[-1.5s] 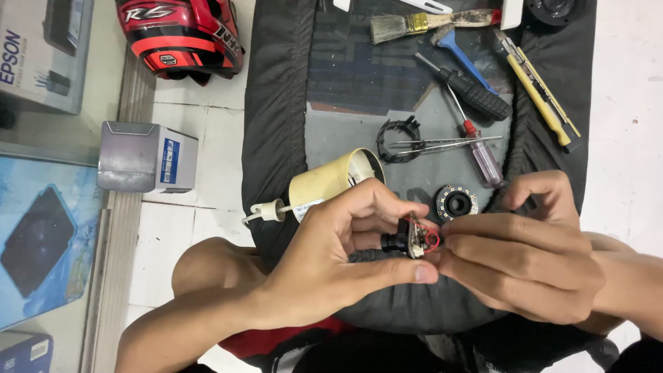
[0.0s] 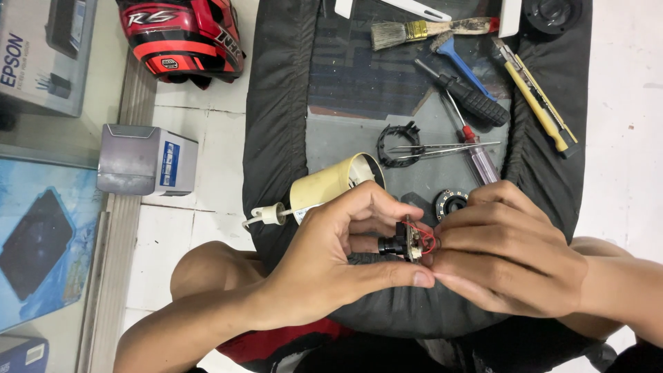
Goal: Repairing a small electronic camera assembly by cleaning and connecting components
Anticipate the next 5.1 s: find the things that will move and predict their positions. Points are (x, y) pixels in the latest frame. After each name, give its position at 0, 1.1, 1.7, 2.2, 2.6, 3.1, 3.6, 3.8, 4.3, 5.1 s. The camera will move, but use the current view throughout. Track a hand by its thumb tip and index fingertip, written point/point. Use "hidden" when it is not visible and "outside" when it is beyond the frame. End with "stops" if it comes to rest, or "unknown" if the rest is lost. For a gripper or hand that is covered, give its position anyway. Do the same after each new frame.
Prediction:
small camera circuit board with lens: (409, 241) (381, 214) (365, 194) (374, 204) (381, 212) (373, 223) (383, 254) (382, 252) (389, 251) (420, 258)
metal tweezers: (442, 148) (442, 148) (435, 149) (499, 150) (479, 241) (477, 241) (440, 255) (443, 255) (479, 250) (476, 254)
short black cable with white connectors: hidden (425, 206) (412, 183) (422, 189) (427, 192) (404, 188) (386, 195) (410, 202) (426, 209) (460, 228)
left hand: (426, 286)/(409, 227) (400, 249)/(386, 191) (380, 230)/(361, 169) (384, 246)/(366, 179) (391, 254)/(375, 186) (396, 262)/(348, 205) (407, 270)/(345, 255) (408, 268)/(347, 254) (401, 253)/(364, 256) (417, 262)/(411, 275)
right hand: (435, 272)/(434, 259) (573, 120)/(609, 113) (437, 158)/(437, 137) (490, 160)/(490, 130) (469, 225)/(464, 204) (450, 240)/(457, 213) (431, 259)/(436, 232) (434, 254)/(440, 229) (458, 246)/(442, 209) (450, 263)/(443, 237)

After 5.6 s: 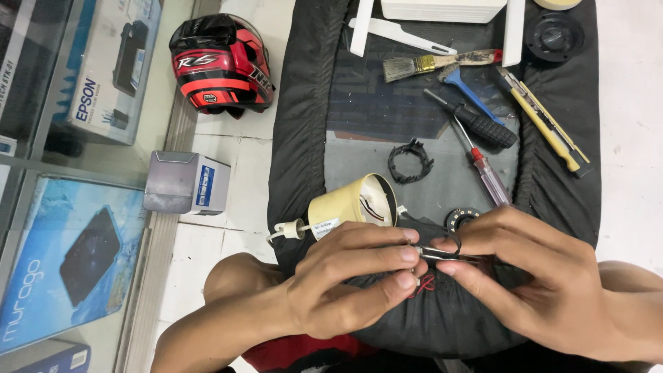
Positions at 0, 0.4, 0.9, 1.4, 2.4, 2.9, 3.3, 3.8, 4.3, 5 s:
small camera circuit board with lens: (417, 265) (408, 259) (407, 256) (407, 257) (405, 256) (406, 257) (410, 274) (424, 272) (431, 298) (436, 298)
metal tweezers: (456, 256) (447, 252) (445, 253) (442, 254) (443, 254) (446, 257) (453, 254) (457, 258) hidden hidden
short black cable with white connectors: (452, 236) (453, 218) (456, 219) (452, 221) (450, 221) (449, 221) (436, 223) (445, 245) (434, 284) (438, 289)
left hand: (417, 269)/(407, 278) (407, 276)/(391, 239) (420, 278)/(398, 230) (422, 276)/(398, 233) (419, 277)/(397, 231) (420, 278)/(402, 230) (410, 270)/(400, 269) (422, 293)/(417, 282) (420, 329)/(429, 328) (430, 322)/(427, 318)
right hand: (447, 274)/(440, 248) (456, 263)/(455, 240) (457, 262)/(454, 244) (459, 267)/(451, 247) (459, 268)/(452, 249) (460, 270)/(447, 253) (451, 270)/(438, 238) (445, 274)/(428, 244) (456, 286)/(433, 262) (456, 291)/(438, 271)

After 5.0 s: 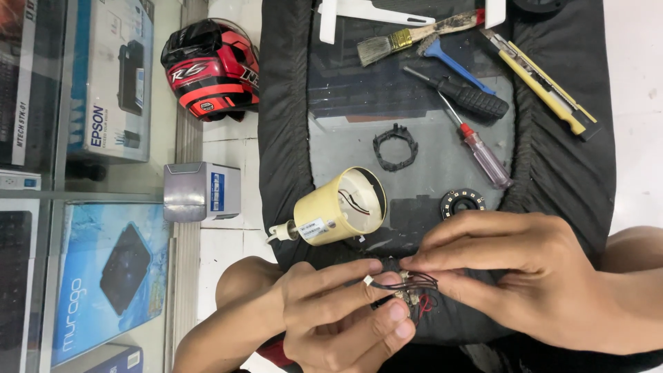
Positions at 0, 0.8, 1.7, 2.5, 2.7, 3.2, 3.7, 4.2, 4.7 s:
small camera circuit board with lens: (409, 294) (415, 296) (408, 262) (408, 258) (408, 258) (406, 263) (402, 262) (403, 275) (397, 275)
short black cable with white connectors: (411, 285) (411, 291) (416, 280) (416, 278) (419, 277) (425, 271) (438, 256) (464, 214) (454, 206)
left hand: (404, 320)/(398, 318) (401, 325)/(401, 323) (412, 295)/(414, 241) (414, 288)/(409, 243) (413, 287)/(411, 246) (406, 287)/(406, 255) (403, 288)/(411, 245) (390, 292)/(424, 258) (383, 289)/(420, 258)
right hand: (431, 285)/(412, 266) (429, 286)/(412, 271) (432, 247)/(426, 236) (432, 245)/(424, 234) (436, 251)/(427, 237) (429, 251)/(424, 240) (442, 248)/(430, 239) (447, 260)/(425, 251) (440, 264)/(427, 260)

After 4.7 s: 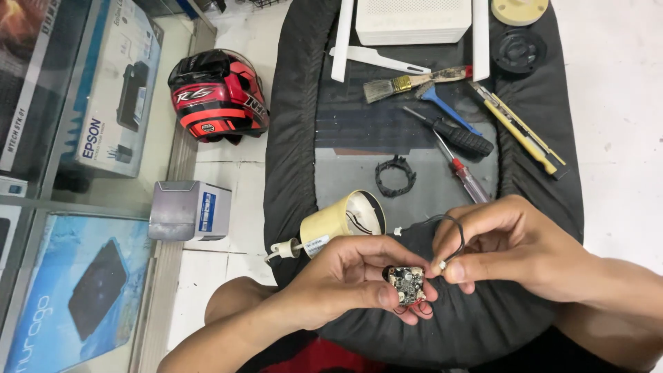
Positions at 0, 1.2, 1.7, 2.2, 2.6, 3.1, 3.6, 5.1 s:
small camera circuit board with lens: (406, 285) (409, 290) (402, 290) (400, 335) (402, 340) (400, 337) (399, 337) (393, 322)
short black cable with white connectors: (457, 224) (462, 250) (469, 251) (461, 258) (458, 266) (458, 264) (456, 264) (460, 251)
left hand: (396, 296)/(426, 271) (402, 315)/(418, 274) (400, 320)/(421, 272) outside/(419, 293) outside/(429, 289) outside/(427, 297) outside/(427, 290) (395, 370)/(416, 289)
right hand: (446, 275)/(433, 273) (446, 284)/(428, 269) (452, 272)/(442, 259) (457, 229)/(450, 218) (448, 225)/(440, 220) (446, 234)/(436, 225) (445, 238)/(434, 226) (441, 276)/(431, 263)

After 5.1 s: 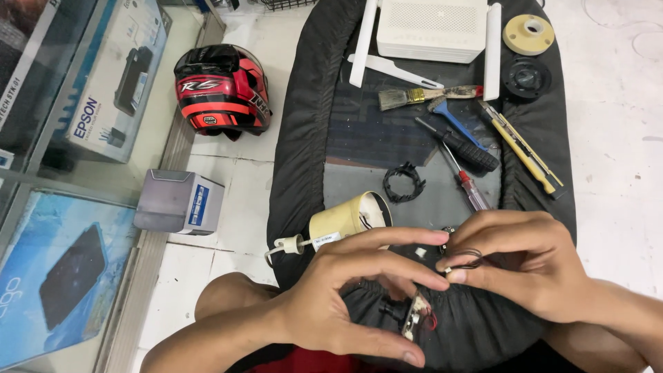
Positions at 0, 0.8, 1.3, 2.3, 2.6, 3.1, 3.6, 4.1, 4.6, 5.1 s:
small camera circuit board with lens: (414, 315) (408, 309) (403, 304) (397, 292) (401, 289) (411, 291) (413, 303) (426, 308) (400, 276) (400, 278)
metal tweezers: hidden (485, 270) (520, 278) (530, 252) (525, 253) (517, 263) (513, 267) (531, 283) (512, 284) (500, 292)
short black cable with white connectors: (473, 255) (442, 251) (443, 247) (452, 274) (455, 281) (461, 282) (461, 280) (453, 289) (446, 296) (440, 298)
left hand: (415, 362)/(438, 285) (405, 346)/(449, 264) (395, 323)/(446, 260) (396, 327)/(393, 264) (402, 314)/(397, 268) (411, 321)/(422, 270) (417, 340)/(448, 283) (432, 357)/(457, 275) (422, 287)/(428, 275) (426, 281)/(427, 278)
right hand: (453, 278)/(444, 265) (437, 294)/(448, 289) (459, 268)/(458, 283) (478, 264)/(476, 271) (477, 271)/(478, 279) (469, 282)/(488, 295) (466, 289)/(469, 294) (476, 281)/(469, 275) (458, 288)/(455, 285) (446, 291)/(445, 288)

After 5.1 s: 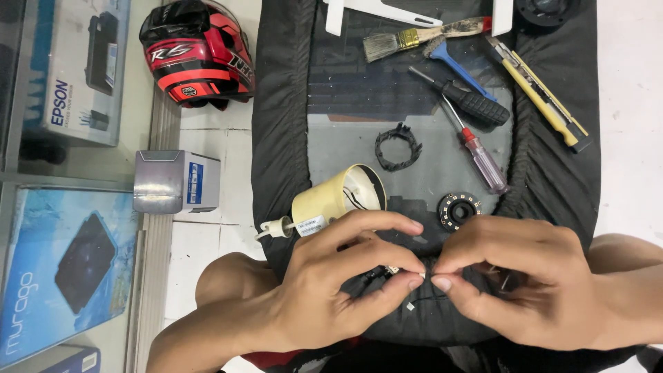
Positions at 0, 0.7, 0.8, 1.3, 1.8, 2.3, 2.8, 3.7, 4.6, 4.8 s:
small camera circuit board with lens: (385, 271) (398, 270) (398, 275) (403, 285) (403, 289) (405, 289) (406, 288) (392, 279) (375, 292) (378, 291)
metal tweezers: (504, 280) (535, 297) (541, 293) (534, 305) (538, 258) (539, 260) (537, 260) (540, 260) (546, 228) (548, 228)
short black cable with white connectors: (433, 290) (445, 279) (454, 291) (449, 271) (450, 271) (452, 271) (451, 270) (451, 268) (447, 274) (448, 275)
left hand: (416, 274)/(416, 271) (420, 309)/(414, 236) (406, 323)/(392, 233) (396, 319)/(414, 262) (394, 312)/(417, 265) (396, 307)/(418, 270) (400, 302)/(421, 270) (397, 331)/(392, 255) (404, 300)/(358, 292) (404, 301)/(362, 290)
right hand: (440, 281)/(440, 276) (465, 277)/(454, 260) (475, 284)/(457, 266) (468, 294)/(460, 271) (495, 306)/(454, 283) (510, 320)/(457, 282) (505, 324)/(454, 287) (508, 330)/(455, 285) (499, 329)/(444, 288) (506, 337)/(443, 287)

